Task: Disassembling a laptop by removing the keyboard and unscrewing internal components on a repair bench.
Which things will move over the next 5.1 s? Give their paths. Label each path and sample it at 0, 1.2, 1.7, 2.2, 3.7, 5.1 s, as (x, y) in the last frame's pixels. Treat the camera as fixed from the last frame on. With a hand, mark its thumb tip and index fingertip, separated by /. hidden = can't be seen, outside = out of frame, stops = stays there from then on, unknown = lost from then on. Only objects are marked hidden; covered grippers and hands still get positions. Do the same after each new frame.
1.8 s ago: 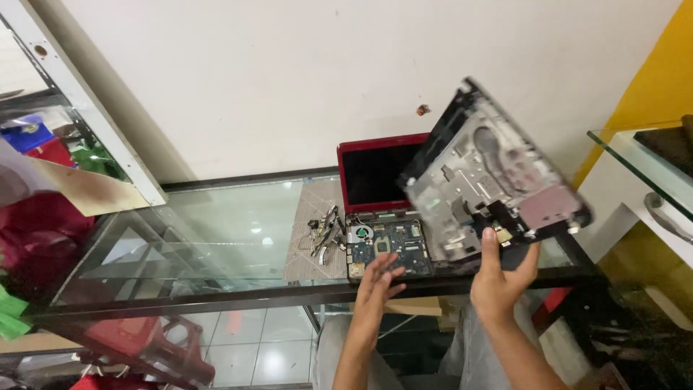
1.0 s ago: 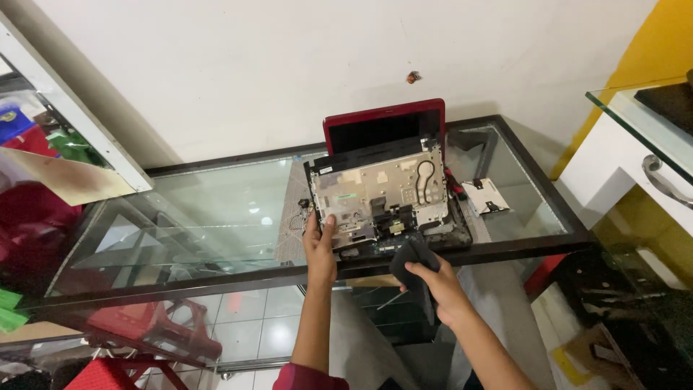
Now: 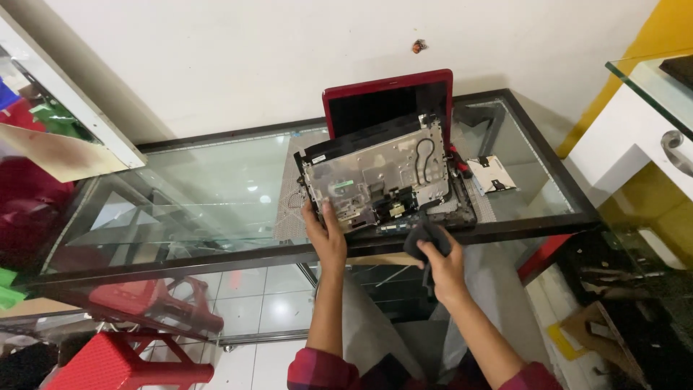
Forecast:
laptop palmrest cover with silver inner side: (375, 173) (391, 178) (390, 174) (384, 171) (390, 171) (382, 172)
dark gray cloth: (427, 242) (471, 203) (471, 202) (464, 201) (339, 152) (414, 160)
left hand: (323, 207)/(318, 196) (328, 202)/(337, 195) (329, 202)/(329, 192) (335, 209)/(318, 193) (336, 213)/(320, 195) (337, 211)/(324, 192)
right hand: (416, 241)/(420, 233) (455, 196)/(471, 180) (457, 196)/(469, 180) (453, 197)/(462, 180) (337, 161)/(333, 142) (415, 165)/(414, 143)

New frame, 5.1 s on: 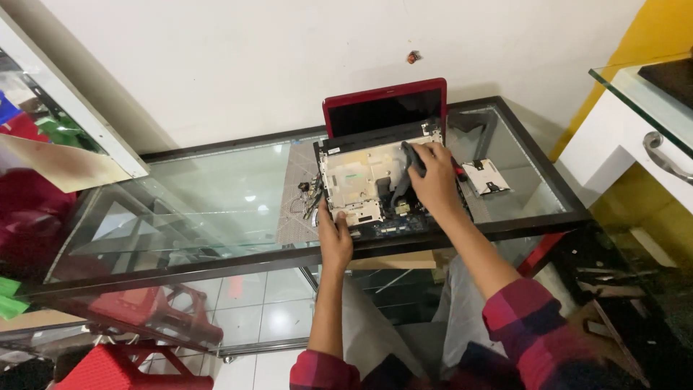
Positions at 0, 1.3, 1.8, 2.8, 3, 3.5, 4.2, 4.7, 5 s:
dark gray cloth: (412, 163) (459, 169) (488, 157) (445, 197) (429, 207) (436, 201) (354, 225) (362, 220) (361, 207)
right hand: (412, 167)/(412, 146) (468, 156)/(448, 154) (482, 146)/(488, 131) (443, 209)/(438, 189) (429, 220)/(422, 201) (438, 212)/(433, 195) (356, 233)/(348, 219) (368, 231)/(356, 217) (368, 213)/(351, 203)

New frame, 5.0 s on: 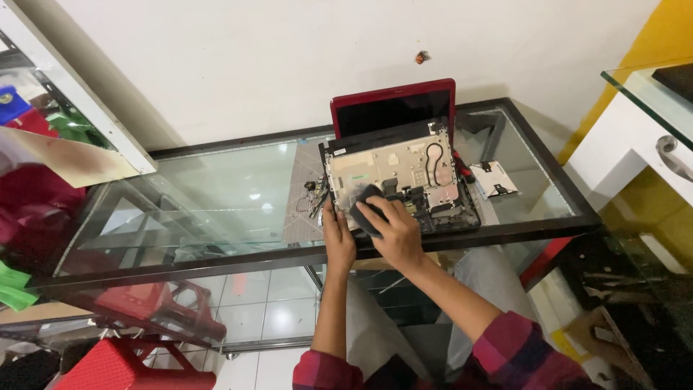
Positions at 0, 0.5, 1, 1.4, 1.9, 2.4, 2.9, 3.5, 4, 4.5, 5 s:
dark gray cloth: (367, 209) (351, 199) (338, 194) (361, 225) (473, 168) (484, 183) (558, 178) stops
right hand: (374, 215)/(357, 205) (360, 207)/(347, 204) (357, 205)/(340, 195) (380, 237)/(364, 225) (474, 183)/(473, 159) (466, 185)/(472, 159) (425, 187)/(422, 159) (426, 185)/(419, 157) (427, 185)/(421, 156) (426, 186)/(419, 157) (445, 171)/(442, 162)

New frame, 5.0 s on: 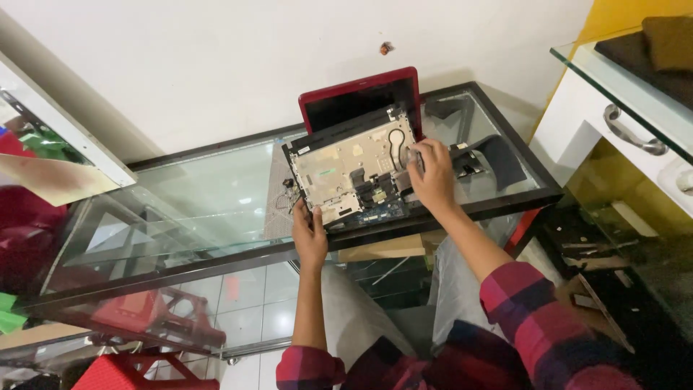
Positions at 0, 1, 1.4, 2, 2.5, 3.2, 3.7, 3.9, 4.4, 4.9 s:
laptop palmrest cover with silver inner side: (352, 167) (355, 166) (356, 165) (354, 167) (356, 165) (359, 165) (361, 167) (362, 174) (365, 183) (378, 193)
red and black screwdriver: hidden (430, 150) (434, 151) (441, 149) (439, 150) (440, 153) (439, 137) (444, 150) (466, 168) (447, 169)
left hand: (314, 210)/(306, 199) (315, 211)/(307, 201) (317, 211)/(308, 201) (317, 210)/(308, 200) (318, 209)/(310, 198) (318, 210)/(312, 200) (319, 212)/(316, 199) (318, 220)/(314, 206) (313, 221)/(304, 209) (321, 216)/(320, 218)
right hand: (414, 157)/(410, 148) (427, 156)/(440, 153) (428, 158)/(442, 153) (441, 162)/(447, 152) (442, 163)/(445, 152) (435, 156)/(438, 153) (424, 145)/(431, 137) (419, 162)/(435, 147) (429, 174)/(445, 157) (429, 181)/(436, 168)

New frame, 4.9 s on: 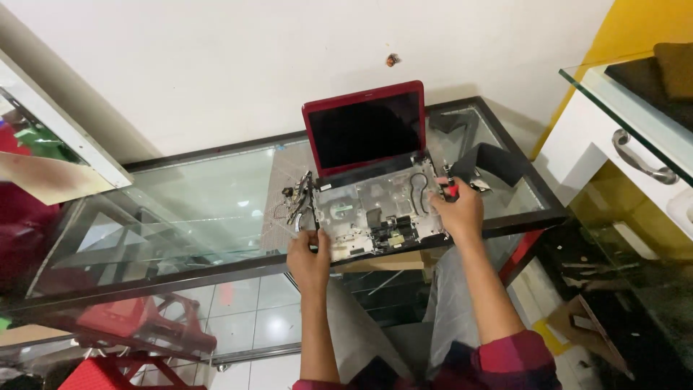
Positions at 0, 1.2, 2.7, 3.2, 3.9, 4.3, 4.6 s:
red and black screwdriver: (452, 190) (417, 170) (417, 169) (418, 167) (398, 153) (402, 155) (395, 155)
left hand: (320, 230)/(319, 232) (399, 219)/(392, 200) (394, 214)/(387, 195) (392, 209)/(386, 190) (392, 208)/(385, 187) (393, 208)/(386, 188) (389, 188)/(386, 161)
right hand: (432, 199)/(439, 186) (422, 168)/(424, 161) (422, 167)/(422, 159) (421, 167)/(423, 156) (398, 154)/(395, 140) (407, 153)/(400, 141) (391, 157)/(386, 144)

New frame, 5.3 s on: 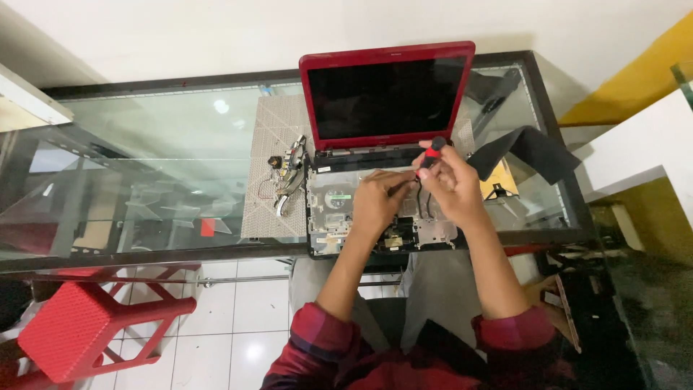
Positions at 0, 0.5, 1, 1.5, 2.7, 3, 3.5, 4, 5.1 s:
red and black screwdriver: (429, 159) (421, 159) (424, 157) (420, 155) (477, 169) (475, 175) (483, 176) (483, 176) (459, 166)
left hand: (413, 186)/(416, 177) (407, 186)/(411, 176) (412, 187)/(415, 176) (409, 185)/(414, 171) (412, 187)/(409, 185) (414, 184)/(407, 179) (412, 186)/(409, 190) (407, 193)/(415, 174) (406, 185)/(410, 177)
right hand: (421, 170)/(421, 145) (418, 167)/(413, 143) (424, 161)/(418, 141) (427, 158)/(429, 125) (496, 157)/(488, 150) (498, 167)/(488, 160) (506, 169)/(495, 163) (504, 169)/(494, 163) (471, 164)/(468, 153)

